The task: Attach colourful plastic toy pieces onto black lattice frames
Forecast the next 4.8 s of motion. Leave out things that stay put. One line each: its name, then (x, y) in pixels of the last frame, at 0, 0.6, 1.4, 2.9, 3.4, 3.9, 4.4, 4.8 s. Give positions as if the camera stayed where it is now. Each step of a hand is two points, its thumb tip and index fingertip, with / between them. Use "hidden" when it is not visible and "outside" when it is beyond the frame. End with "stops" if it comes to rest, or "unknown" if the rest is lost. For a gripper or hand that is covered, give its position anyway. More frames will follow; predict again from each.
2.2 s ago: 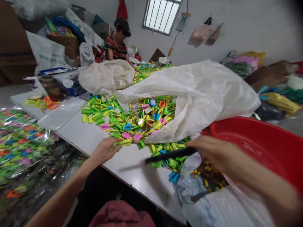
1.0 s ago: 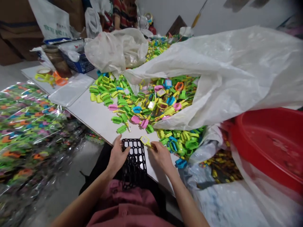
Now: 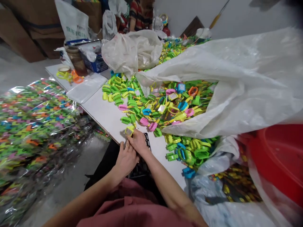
black lattice frame: (141, 163) (142, 161) (140, 168) (137, 156) (137, 159) (133, 158) (134, 154) (135, 155)
green toy watch: hidden (147, 123) (135, 133) (131, 128) (130, 131) hidden hidden hidden
pink toy watch: (144, 122) (144, 122) (144, 122) (140, 130) (147, 131) (131, 127) stops
yellow toy watch: hidden hidden hidden (131, 115) (131, 115) (131, 115) (136, 116) (140, 125)
left hand: (139, 156)/(138, 146) (138, 157)/(136, 146) (137, 155)/(137, 145) (136, 131)/(136, 123) (133, 133)/(134, 125) (136, 132)/(135, 120) (133, 132)/(131, 124) (133, 132)/(130, 124)
right hand: (130, 138)/(130, 137) (135, 134)/(137, 132) (132, 138)/(132, 138) (146, 128)/(143, 127) (135, 134)/(136, 137) (132, 137)/(130, 133) (137, 122)/(137, 120) (138, 135)/(139, 135)

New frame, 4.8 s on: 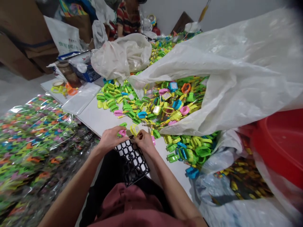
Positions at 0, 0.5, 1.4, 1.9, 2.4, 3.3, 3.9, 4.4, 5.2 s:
black lattice frame: (132, 161) (133, 166) (127, 161) (123, 151) (127, 153) (129, 156) (128, 161) (120, 155) (125, 152)
pink toy watch: (123, 133) (122, 137) (113, 139) (111, 125) hidden hidden hidden hidden (114, 128)
yellow toy watch: (134, 130) (135, 137) (118, 135) (116, 122) (117, 126) (122, 126) (122, 130) hidden hidden
green toy watch: hidden hidden hidden hidden hidden (133, 137) (136, 132) (119, 126) (121, 122)
green toy watch: hidden hidden hidden hidden hidden (135, 124) (135, 124) (135, 124) (131, 141)
left hand: (127, 137)/(125, 130) (127, 140)/(124, 134) (118, 138)/(120, 132) (118, 126)/(117, 116) (119, 129)/(119, 124) (125, 129)/(125, 123) (126, 134)/(127, 126) (119, 129)/(120, 120) (111, 125)/(110, 119)
right hand: (134, 139)/(136, 139) (130, 142)/(130, 141) (115, 116)/(115, 118) (122, 114)/(121, 115) (124, 112)/(124, 114) (142, 142)/(139, 139) (130, 136)/(128, 136) (128, 133)/(126, 131) (136, 139)/(139, 145)

